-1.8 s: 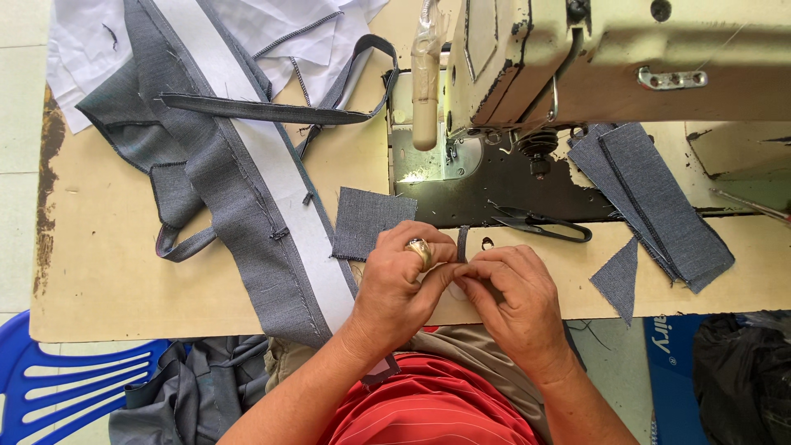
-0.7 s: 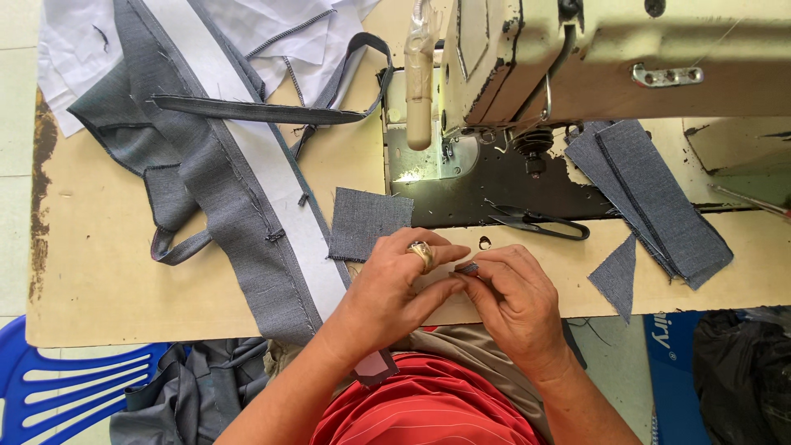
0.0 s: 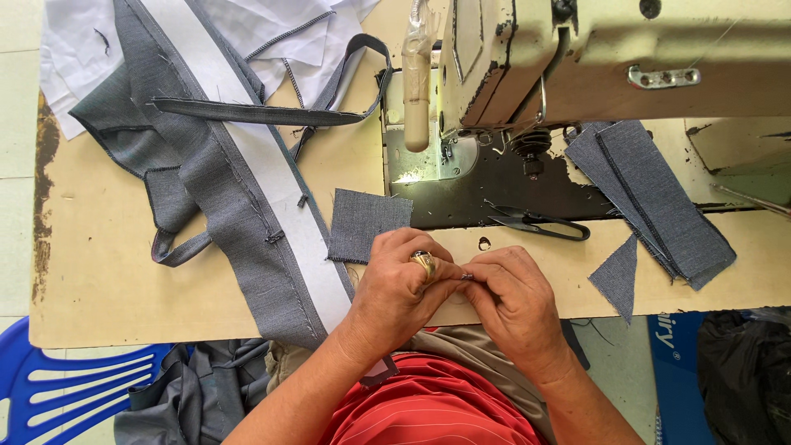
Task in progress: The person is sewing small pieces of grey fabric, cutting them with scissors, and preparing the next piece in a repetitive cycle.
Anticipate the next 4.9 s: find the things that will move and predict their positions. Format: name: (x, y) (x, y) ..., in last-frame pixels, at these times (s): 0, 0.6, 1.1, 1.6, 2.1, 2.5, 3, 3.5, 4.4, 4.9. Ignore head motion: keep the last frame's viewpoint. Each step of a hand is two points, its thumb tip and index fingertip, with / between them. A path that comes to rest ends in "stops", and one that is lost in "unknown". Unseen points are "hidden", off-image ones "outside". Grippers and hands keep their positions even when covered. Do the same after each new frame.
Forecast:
narrow grey fabric strip: (467, 276) (470, 274) (460, 273) (469, 279) (448, 276) (456, 297) (461, 299) (475, 275) (468, 268) (454, 270)
left hand: (466, 282)/(460, 281) (458, 279)/(457, 280) (454, 287)/(461, 269) (463, 278)/(465, 275) (450, 266)/(448, 263) (462, 271)/(455, 271) (456, 271)/(450, 273) (468, 287)/(476, 283) (452, 287)/(452, 274) (437, 250)/(413, 228)
right hand: (463, 284)/(464, 277) (462, 282)/(466, 272) (457, 280)/(461, 280) (464, 285)/(466, 279) (451, 293)/(462, 270) (460, 276)/(462, 274) (471, 285)/(467, 262) (567, 245)/(561, 249) (518, 280)/(517, 283) (483, 320)/(483, 331)

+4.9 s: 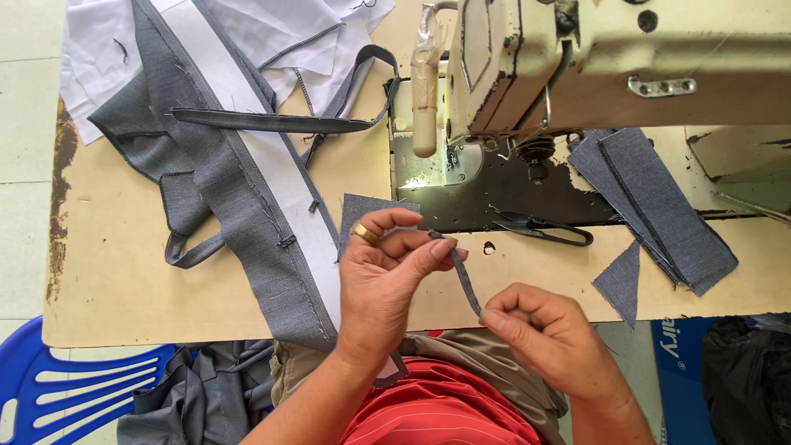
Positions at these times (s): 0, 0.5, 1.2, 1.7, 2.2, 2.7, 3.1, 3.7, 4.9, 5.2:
narrow grey fabric strip: (461, 272) (469, 274) (507, 266) (478, 263) (510, 266) (526, 298) (483, 296) (478, 304) (477, 306) (490, 279)
hand sewing needle with thread: hidden hidden hidden (532, 237) (585, 212) (595, 214) hidden hidden hidden hidden
left hand: (446, 252)/(421, 230) (452, 262)/(433, 241) (460, 284)/(419, 233) (437, 269)/(396, 236) (441, 293)/(440, 288) (466, 314)/(465, 306) (477, 311)/(456, 310) (478, 317)/(476, 301) (470, 317)/(474, 306) (442, 295)/(448, 271)
right hand: (489, 322)/(488, 333) (512, 288)/(507, 297) (578, 247)/(581, 287) (547, 258)/(565, 301) (601, 241)/(625, 278) (589, 250)/(621, 272) (496, 306)/(483, 291) (497, 310)/(493, 311) (493, 313)/(484, 307) (564, 257)/(571, 247)

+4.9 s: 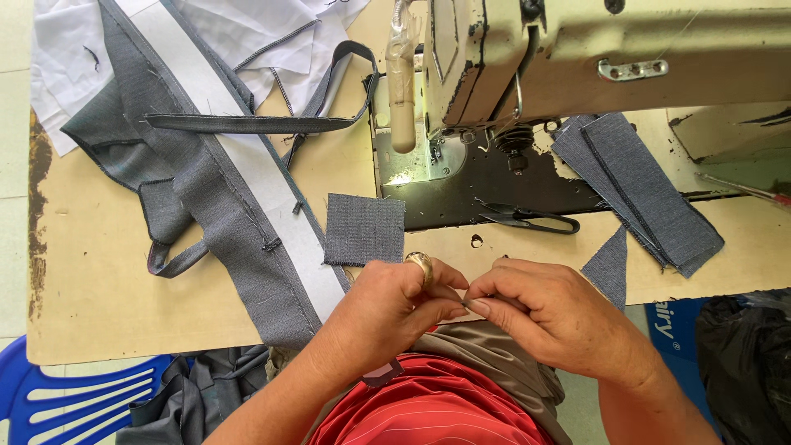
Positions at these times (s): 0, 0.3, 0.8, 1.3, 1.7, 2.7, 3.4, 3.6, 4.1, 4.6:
narrow grey fabric strip: (465, 302) (478, 274) (484, 271) (486, 275) (484, 272) (481, 271) (478, 264) (480, 266) (487, 273) (490, 269)
hand sewing needle with thread: hidden hidden hidden (639, 184) (635, 187) (627, 195) (607, 203) (602, 206) hidden hidden
left hand: (459, 313)/(462, 302) (430, 292)/(435, 267) (434, 291)/(433, 289) (429, 297)/(431, 299) (432, 290)/(446, 274) (429, 297)/(430, 292) (442, 293)/(435, 288) (444, 295)/(428, 301) (442, 296)/(449, 288) (445, 300)/(435, 309)
right hand: (481, 308)/(472, 302) (548, 248)/(555, 237) (568, 230)/(632, 274) (603, 209)/(660, 266) (584, 243)/(659, 279) (585, 221)/(653, 262) (561, 219)/(624, 254) (566, 214)/(630, 255) (566, 222)/(645, 273) (578, 201)/(652, 260)

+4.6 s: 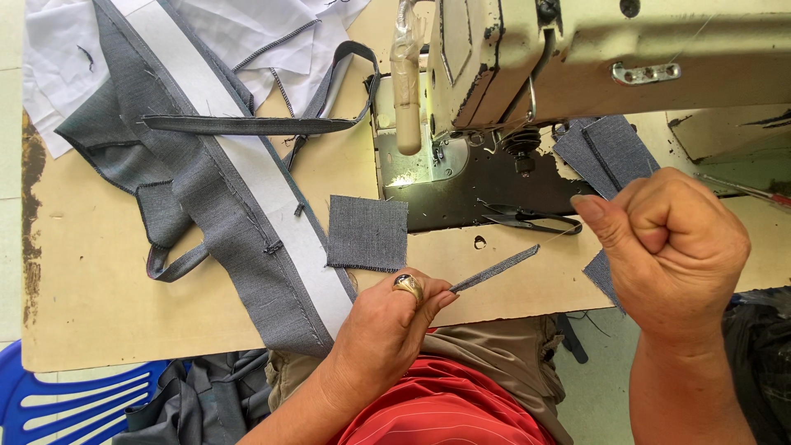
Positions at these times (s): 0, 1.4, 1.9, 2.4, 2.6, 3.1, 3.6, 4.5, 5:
narrow grey fabric strip: (493, 269) (468, 295) (464, 283) (465, 286) (465, 310) (456, 298) (460, 268) (476, 270) (458, 279)
hand sewing needle with thread: hidden hidden hidden hidden hidden hidden (556, 209) (520, 233) (500, 246)
left hand: (449, 302)/(439, 311) (463, 306)/(452, 305) (459, 298)/(452, 308) (456, 300)/(452, 302) (450, 316)/(456, 309) (444, 313)/(427, 304) (426, 285)/(427, 269) (436, 294)/(434, 286) (449, 289)/(448, 274)
right hand: (583, 202)/(658, 260) (484, 304)/(467, 299) (485, 291)/(468, 286) (479, 290)/(467, 286) (475, 311)/(472, 321) (479, 305)/(459, 298) (540, 249)/(597, 270) (582, 228)/(629, 270) (472, 292)/(462, 278)

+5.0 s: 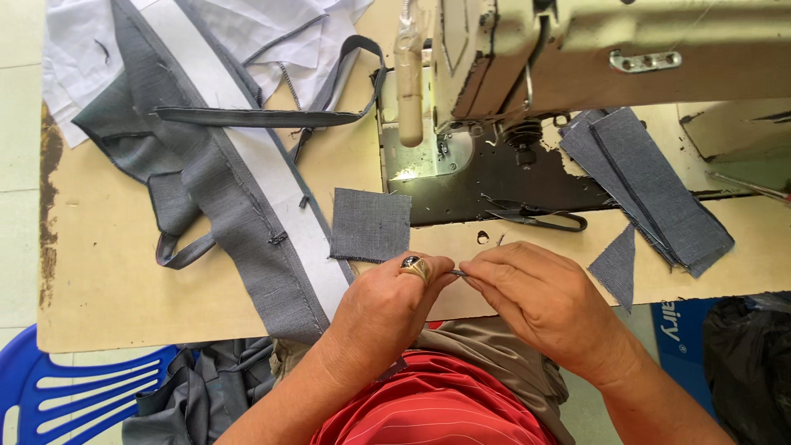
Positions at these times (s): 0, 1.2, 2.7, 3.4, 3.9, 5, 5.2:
narrow grey fabric strip: (459, 273) (452, 288) (457, 310) (452, 262) (475, 254) (458, 272) (460, 268)
hand sewing needle with thread: (501, 241) (527, 216) hidden hidden hidden (603, 221) hidden
left hand: (449, 284)/(449, 269) (447, 294)/(436, 292) (451, 324)/(449, 315) (422, 281)/(427, 260) (435, 276)/(434, 286) (448, 282)/(448, 268) (454, 278)/(439, 283)
right hand: (472, 286)/(462, 272) (459, 301)/(460, 293) (466, 318)/(463, 312) (546, 238)/(566, 251) (557, 213)/(609, 259) (476, 289)/(465, 274) (477, 287)/(472, 273)

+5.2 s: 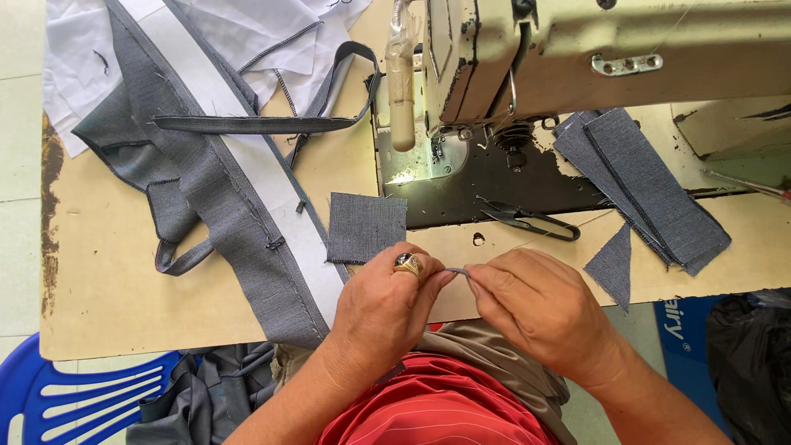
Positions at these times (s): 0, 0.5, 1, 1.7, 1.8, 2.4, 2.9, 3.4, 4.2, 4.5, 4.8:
narrow grey fabric strip: (456, 269) (458, 271) (462, 297) (433, 316) (437, 318) (466, 278) (482, 269) (474, 271) (462, 301) (453, 309) (465, 307)
left hand: (451, 280)/(436, 285) (448, 282)/(440, 279) (459, 307)/(454, 305) (435, 331)/(430, 313) (442, 337)/(433, 320) (434, 290)/(444, 289) (455, 288)/(461, 289) (443, 293)/(450, 293) (446, 307)/(444, 307) (443, 321)/(436, 307) (450, 323)/(450, 296)
right hand: (473, 289)/(468, 274) (475, 290)/(468, 283) (474, 305)/(471, 314) (450, 326)/(446, 325) (449, 329)/(440, 325) (515, 270)/(559, 280) (523, 240)/(584, 279) (538, 235)/(580, 286) (476, 312)/(481, 310) (466, 324)/(471, 322) (462, 322)/(455, 313)

